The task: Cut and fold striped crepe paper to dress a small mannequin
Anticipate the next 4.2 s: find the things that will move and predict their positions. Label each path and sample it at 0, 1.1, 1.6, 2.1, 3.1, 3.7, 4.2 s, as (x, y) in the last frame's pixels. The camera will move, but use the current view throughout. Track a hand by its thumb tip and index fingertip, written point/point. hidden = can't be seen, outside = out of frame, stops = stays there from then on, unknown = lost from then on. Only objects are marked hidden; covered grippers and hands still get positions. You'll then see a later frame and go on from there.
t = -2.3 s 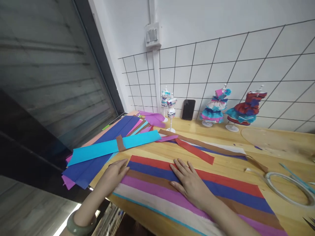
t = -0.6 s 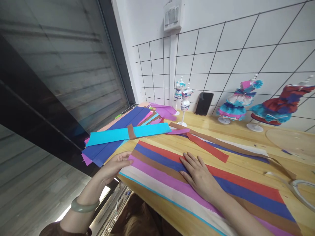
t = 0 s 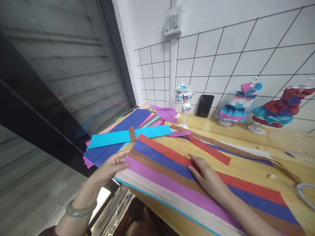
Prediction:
striped crepe paper sheet: (192, 182) (176, 179) (169, 171) (190, 169) (240, 188) (250, 188) (237, 184)
right hand: (190, 166)/(188, 155) (207, 161)/(198, 153) (212, 159)/(202, 151) (222, 154)/(211, 143) (207, 144)/(204, 136) (194, 144)/(197, 150) (193, 141)/(187, 137)

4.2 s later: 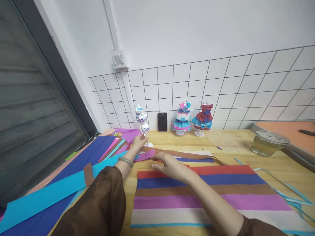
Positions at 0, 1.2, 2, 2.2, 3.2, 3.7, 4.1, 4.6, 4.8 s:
small white mannequin with purple-patterned trim: (145, 129) (125, 151) (118, 152) (122, 153) (136, 157) (135, 157) (139, 155) (144, 162) (143, 165)
long brown crepe paper strip: (181, 155) (185, 179) (164, 155) (162, 134) (170, 155) stops
left hand: (147, 135)/(146, 133) (132, 155)/(133, 155) (126, 155)/(129, 153) (130, 157)/(133, 156) (144, 165)/(147, 170) (142, 164)/(144, 162) (144, 163)/(144, 159) (150, 169)/(150, 162) (150, 171)/(152, 163)
right hand: (153, 166)/(148, 162) (188, 167)/(176, 168) (167, 151)/(167, 156) (165, 134)/(165, 138) (142, 156)/(140, 155) (147, 162)/(141, 152) (274, 213)/(262, 199) unknown

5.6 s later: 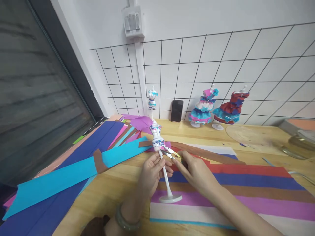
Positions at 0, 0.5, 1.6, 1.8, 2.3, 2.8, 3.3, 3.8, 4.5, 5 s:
small white mannequin with purple-patterned trim: (160, 153) (161, 154) (159, 154) (161, 155) (162, 155) (162, 156) (162, 156) (164, 157) (164, 158) (167, 159)
yellow and black thread snips: (174, 154) (174, 155) (176, 155) (173, 156) (174, 156) (175, 156) (175, 157) (173, 158) (188, 145) (189, 148)
left hand: (166, 158)/(167, 157) (167, 159)/(169, 159) (168, 160)/(168, 156) (167, 159)/(167, 160) (168, 160)/(169, 162) (168, 160)/(171, 162) (169, 161)/(171, 161) (171, 162)/(173, 162) (170, 162)/(170, 156) (174, 164)/(174, 158)
right hand: (176, 160)/(179, 163) (176, 160)/(178, 164) (177, 159)/(180, 163) (177, 161)/(179, 165) (177, 162)/(180, 166) (177, 163)/(181, 166) (177, 163)/(181, 167) (174, 163)/(178, 164) (190, 151)/(190, 148) (186, 150)/(184, 145)

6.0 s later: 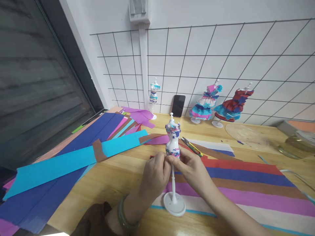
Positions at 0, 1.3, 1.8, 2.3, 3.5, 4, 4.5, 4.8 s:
small white mannequin with purple-patterned trim: (173, 159) (174, 160) (182, 154) (176, 155) (184, 155) (183, 158) (184, 158) (181, 159)
left hand: (167, 160)/(170, 166) (161, 151)/(163, 158) (159, 146)/(158, 145) (166, 150)/(167, 152) (168, 153)/(165, 157) (173, 159)/(170, 163) (167, 154)/(168, 160) (173, 157)/(170, 161)
right hand: (169, 157)/(166, 152) (178, 145)/(169, 149) (185, 142)/(176, 141) (179, 145)/(175, 141) (184, 143)/(175, 144) (184, 144)/(172, 152) (184, 144)/(177, 159) (182, 145)/(173, 155)

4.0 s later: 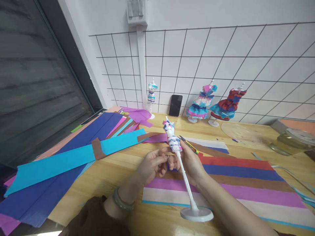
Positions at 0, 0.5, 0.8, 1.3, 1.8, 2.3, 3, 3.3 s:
small white mannequin with purple-patterned trim: (178, 154) (178, 154) (176, 155) (177, 155) (180, 154) (175, 152) (166, 145) (168, 146)
left hand: (169, 155)/(166, 159) (163, 150)/(163, 157) (168, 153)/(165, 158) (169, 156)/(161, 156) (161, 148)/(160, 150) (180, 170)/(181, 168) (168, 155)/(171, 152) (170, 157)/(172, 154)
right hand: (179, 141)/(167, 149) (179, 141)/(172, 155) (177, 142)/(168, 151) (177, 143)/(169, 153) (180, 141)/(171, 149) (181, 141)/(174, 140) (219, 136)/(216, 128) (235, 145)/(229, 134)

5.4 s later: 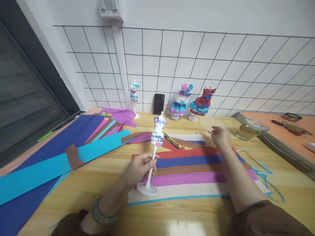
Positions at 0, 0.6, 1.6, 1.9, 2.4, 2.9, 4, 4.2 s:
small white mannequin with purple-patterned trim: (155, 149) (155, 149) (155, 148) (154, 149) (156, 151) (151, 146) (140, 139) (132, 136)
left hand: (157, 160)/(159, 158) (157, 160)/(160, 158) (158, 162)/(162, 157) (158, 162)/(161, 158) (161, 164)/(161, 163) (154, 157)/(156, 156) (145, 148)/(147, 146) (136, 143)/(137, 140)
right hand: (212, 135)/(211, 128) (201, 130)/(199, 131) (159, 145)/(158, 146) (159, 145)/(158, 147) (158, 150)/(153, 149) (168, 137)/(169, 136) (193, 130)/(193, 127) (199, 129)/(202, 131)

